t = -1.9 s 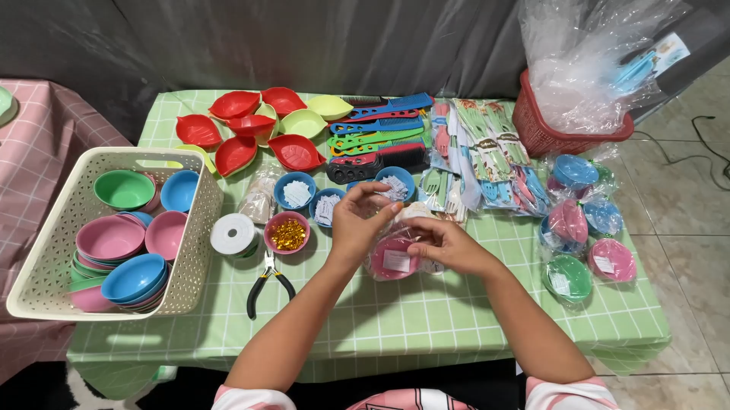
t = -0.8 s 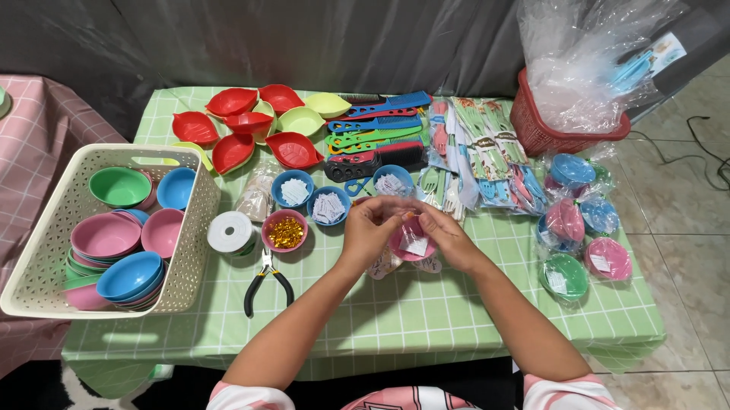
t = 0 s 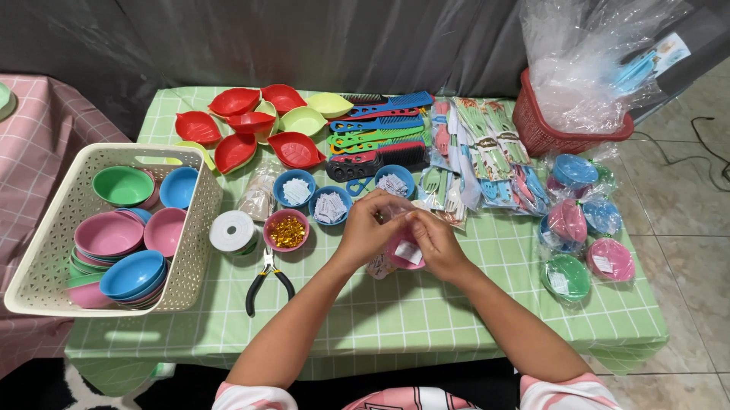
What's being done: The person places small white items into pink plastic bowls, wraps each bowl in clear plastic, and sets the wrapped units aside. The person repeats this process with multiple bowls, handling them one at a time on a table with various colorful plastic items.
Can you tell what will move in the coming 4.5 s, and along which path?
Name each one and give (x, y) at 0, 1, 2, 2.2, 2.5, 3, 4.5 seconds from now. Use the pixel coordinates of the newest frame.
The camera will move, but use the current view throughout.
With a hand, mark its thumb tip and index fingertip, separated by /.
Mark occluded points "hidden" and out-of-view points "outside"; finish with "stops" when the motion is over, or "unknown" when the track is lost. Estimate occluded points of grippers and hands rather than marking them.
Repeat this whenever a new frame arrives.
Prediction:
pink bowl wrapped in clear plastic: (407, 249) (409, 248) (421, 268) (417, 273) (410, 263) (415, 263) (425, 257)
left hand: (413, 214)/(412, 202) (408, 211)/(408, 205) (413, 228)/(413, 219) (415, 239)/(418, 228) (409, 224)/(409, 218) (414, 221)/(416, 217) (413, 233)/(421, 224)
right hand: (413, 220)/(401, 221) (420, 216)/(406, 224) (408, 243)/(405, 247) (410, 255)/(404, 255) (404, 246)/(388, 238) (408, 238)/(402, 244) (410, 227)/(413, 219)

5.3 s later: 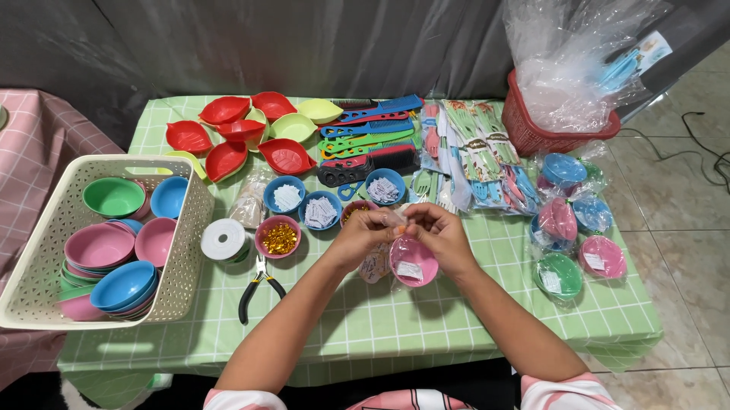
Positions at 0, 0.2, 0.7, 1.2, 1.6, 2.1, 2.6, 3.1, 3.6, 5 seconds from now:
pink bowl wrapped in clear plastic: (414, 262) (412, 256) (410, 250) (407, 268) (401, 276) (399, 278) (406, 265) (403, 262) (398, 271) (396, 272)
left hand: (409, 234)/(408, 230) (408, 232)/(409, 223) (401, 220)/(400, 216) (409, 238)/(407, 236) (413, 244)/(408, 241) (411, 245)/(409, 240) (399, 232)/(400, 228) (414, 240)/(413, 223) (413, 246)/(409, 238) (404, 242)/(406, 234)
right hand: (403, 226)/(404, 211) (407, 223)/(410, 222) (416, 215)/(411, 227) (412, 236)/(410, 232) (408, 250)/(411, 241) (402, 253)/(398, 239) (406, 236)/(410, 231) (411, 231)/(416, 227) (407, 235)/(407, 231) (406, 249)/(414, 243)

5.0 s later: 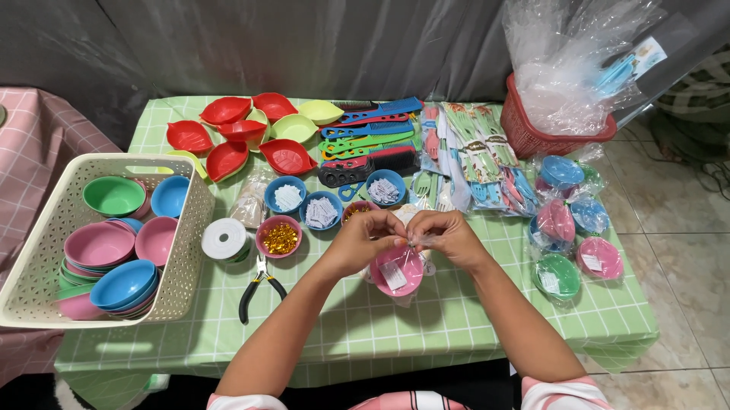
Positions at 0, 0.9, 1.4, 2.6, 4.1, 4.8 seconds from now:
pink bowl wrapped in clear plastic: (397, 271) (399, 270) (396, 250) (407, 252) (407, 255) (396, 246)
left hand: (405, 241)/(407, 234) (399, 246)/(396, 237) (394, 231)/(393, 222) (410, 227)/(409, 222) (403, 229)/(405, 228) (389, 213)/(391, 217)
right hand: (406, 248)/(415, 242) (403, 245)/(409, 240) (407, 225)/(414, 222) (407, 225)/(413, 223) (413, 232)/(414, 233) (411, 230)/(399, 215)

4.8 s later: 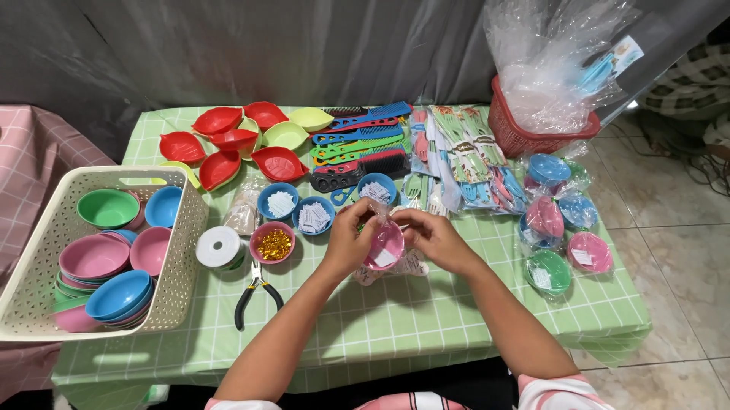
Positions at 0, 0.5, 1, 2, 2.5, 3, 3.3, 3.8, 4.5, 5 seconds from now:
pink bowl wrapped in clear plastic: (383, 245) (578, 180) (581, 199) (583, 204) stops
clear plastic bag: hidden hidden hidden hidden (580, 95) (403, 221) (406, 231) (405, 236) (397, 273) (402, 260)
left hand: (380, 215)/(382, 219) (387, 218)/(381, 193) (387, 225)/(385, 209) (378, 226)/(374, 215) (376, 225)/(372, 213) (409, 236)/(393, 196) (396, 241)/(394, 234) (394, 228)/(400, 230) (395, 242)/(393, 221) (385, 238)/(391, 223)
right hand: (401, 230)/(390, 217) (605, 182)/(606, 167) (597, 179)/(588, 179) (628, 175)/(612, 184) (598, 87)/(600, 90) (419, 196)/(430, 173) (433, 171)/(433, 170) (425, 188)/(427, 186) (392, 242)/(384, 210) (404, 233)/(409, 222)

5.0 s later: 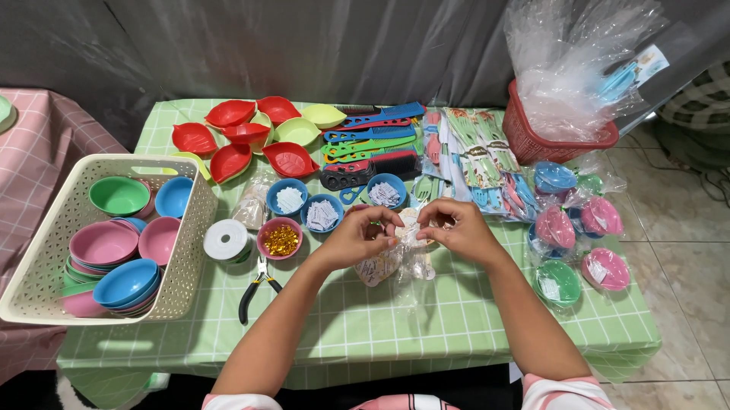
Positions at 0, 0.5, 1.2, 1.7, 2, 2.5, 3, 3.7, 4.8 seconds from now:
clear plastic bag: (411, 264) (410, 229) (407, 202) (401, 195) (399, 193) (429, 172) (429, 175) (417, 183) (393, 175)
pink plastic bowl: (104, 244) (104, 244) (104, 244) (104, 244) (104, 244) (106, 242) (107, 241) (428, 250) (397, 224)
left hand: (395, 241)/(402, 226) (393, 236)/(408, 240) (393, 224)/(402, 215) (396, 225)/(396, 221) (380, 218)/(381, 224) (141, 208)/(113, 204) (73, 252)/(71, 245) (416, 230)/(415, 212) (382, 206)/(376, 209)
right hand: (414, 237)/(419, 226) (427, 226)/(423, 215) (432, 209)/(435, 204) (425, 213)/(421, 208) (421, 218)/(415, 220) (450, 208)/(434, 210) (447, 208)/(432, 209) (436, 204)/(425, 197) (405, 222)/(406, 197)

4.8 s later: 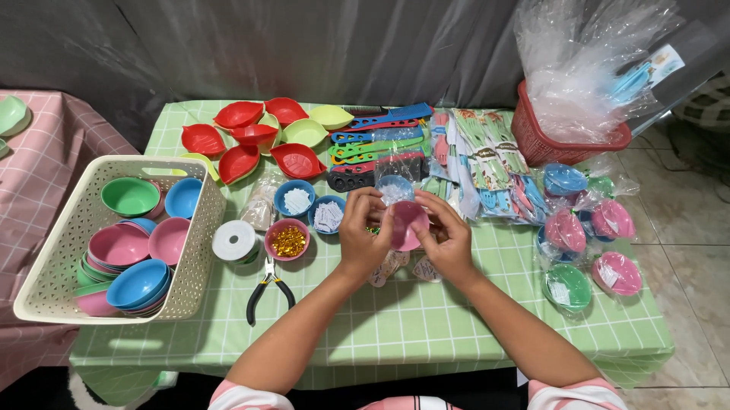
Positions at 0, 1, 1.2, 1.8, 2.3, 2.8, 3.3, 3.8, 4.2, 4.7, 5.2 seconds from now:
clear plastic bag: (400, 177) (431, 181) (429, 180) (422, 182) (414, 184) (408, 189) (400, 181) (399, 181) (410, 170) (407, 172) (387, 192)
pink plastic bowl: (405, 225) (430, 220) (430, 221) (421, 226) (414, 230) (410, 235) (394, 219) (400, 212) (416, 196) (415, 197) (400, 212)
small white paper label: hidden hidden hidden (411, 226) (411, 230) (410, 235) (394, 220) (395, 212) (413, 202) (411, 200) (401, 216)
left hand: (389, 208)/(383, 210) (289, 194)/(290, 189) (285, 192)/(289, 190) (409, 233)/(407, 205) (410, 225)/(414, 218) (398, 225)/(393, 198) (383, 200)/(382, 204) (380, 201)/(383, 193) (405, 218)/(391, 181) (405, 213)/(384, 186) (392, 203)/(390, 207)
right hand: (412, 223)/(414, 199) (439, 201)/(437, 194) (438, 202)/(435, 196) (433, 208)/(427, 203) (422, 212)/(420, 206) (416, 218)/(415, 208) (400, 240)/(412, 194) (400, 234)/(417, 194) (418, 223)/(417, 214) (414, 227)/(420, 200) (402, 238)/(406, 209)

